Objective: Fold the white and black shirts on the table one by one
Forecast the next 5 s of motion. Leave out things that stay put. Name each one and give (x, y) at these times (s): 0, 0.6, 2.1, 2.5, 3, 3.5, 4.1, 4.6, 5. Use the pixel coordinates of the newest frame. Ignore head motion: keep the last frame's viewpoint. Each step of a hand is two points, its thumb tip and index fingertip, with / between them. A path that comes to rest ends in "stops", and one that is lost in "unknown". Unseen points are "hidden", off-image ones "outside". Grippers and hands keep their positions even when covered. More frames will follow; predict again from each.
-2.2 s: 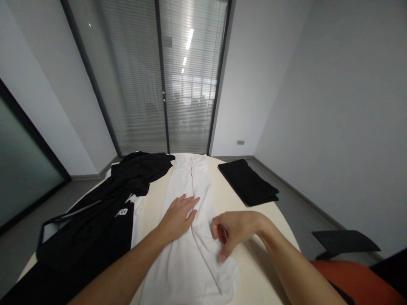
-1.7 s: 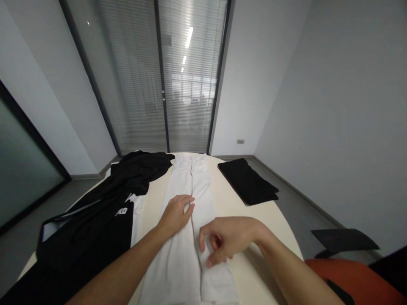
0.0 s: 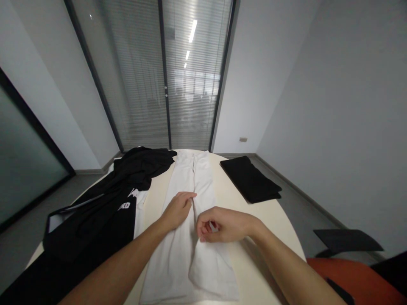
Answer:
white shirt: (191, 227) (190, 227) (193, 226) (193, 226) (193, 226) (193, 223) (197, 224) (200, 226) (201, 228)
left hand: (190, 200)/(197, 196) (193, 200)/(198, 196) (197, 210)/(199, 200) (197, 210)/(199, 200) (199, 223)/(201, 202) outside/(233, 252) (236, 299)/(245, 267) (187, 259)/(193, 265) (184, 265)/(195, 278)
right hand: (205, 245)/(198, 243) (206, 266)/(193, 262) (217, 228)/(219, 222) (213, 208)/(213, 199) (211, 212)/(207, 191) (210, 213)/(206, 191) (203, 212)/(196, 198) (203, 207)/(196, 198) (203, 207)/(195, 203)

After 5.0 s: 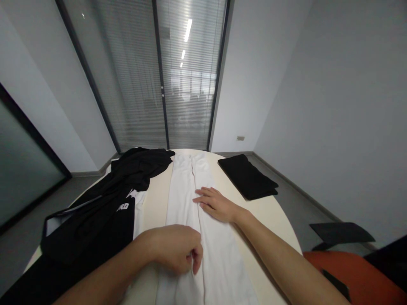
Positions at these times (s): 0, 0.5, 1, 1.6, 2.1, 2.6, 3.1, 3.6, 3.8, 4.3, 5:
left hand: (184, 262)/(194, 274) (183, 279)/(196, 288) (188, 299)/outside outside (221, 304)/outside outside/(239, 292) outside/(244, 298) outside/(252, 295) outside/(251, 304) outside/(268, 302) (214, 230)/(210, 213)
right hand: (201, 206)/(194, 202) (197, 209)/(191, 205) (196, 206)/(192, 207) (205, 206)/(196, 202) (210, 202)/(205, 202) (211, 202)/(206, 202) (210, 203)/(205, 201) (209, 203)/(202, 201) (209, 203)/(202, 200) (203, 203)/(197, 202) (199, 207)/(193, 193)

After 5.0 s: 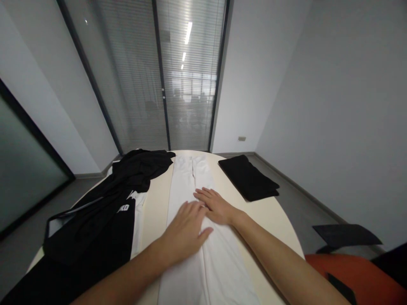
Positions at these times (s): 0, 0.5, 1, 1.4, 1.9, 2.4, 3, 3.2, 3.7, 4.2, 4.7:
white shirt: (201, 226) (202, 226) (200, 227) (199, 227) (200, 227) (200, 229) (200, 226) (199, 223) (200, 216) (199, 210) (202, 228)
left hand: (212, 232)/(209, 215) (211, 239)/(201, 211) (180, 207)/(179, 195) (171, 200)/(170, 196) (168, 207)/(163, 214) (169, 219)/(163, 226) (172, 187)/(170, 188) (175, 177)/(174, 180) (178, 169)/(177, 171) (179, 154)/(179, 154) (176, 182)/(173, 178)
right hand: (198, 208)/(193, 194) (201, 208)/(193, 195) (216, 190)/(214, 189) (211, 201)/(208, 194) (220, 202)/(217, 202) (227, 213)/(223, 214) (213, 185)/(215, 182) (212, 173)/(215, 175) (207, 168)/(210, 168) (201, 155)/(205, 155) (222, 184)/(216, 178)

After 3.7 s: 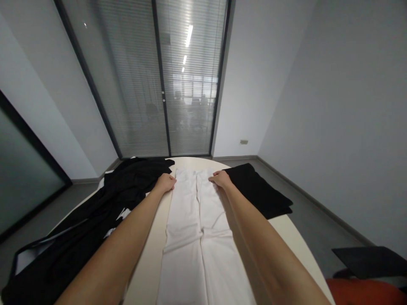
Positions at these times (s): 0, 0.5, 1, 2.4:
white shirt: (201, 238) (201, 235) (205, 274) (205, 286)
left hand: (177, 181)/(176, 183) (178, 166)/(178, 166) (172, 207)/(169, 201) (164, 284)/(174, 270)
right hand: (209, 179)/(212, 180) (202, 167)/(207, 167) (229, 211)/(221, 200) (247, 295)/(229, 257)

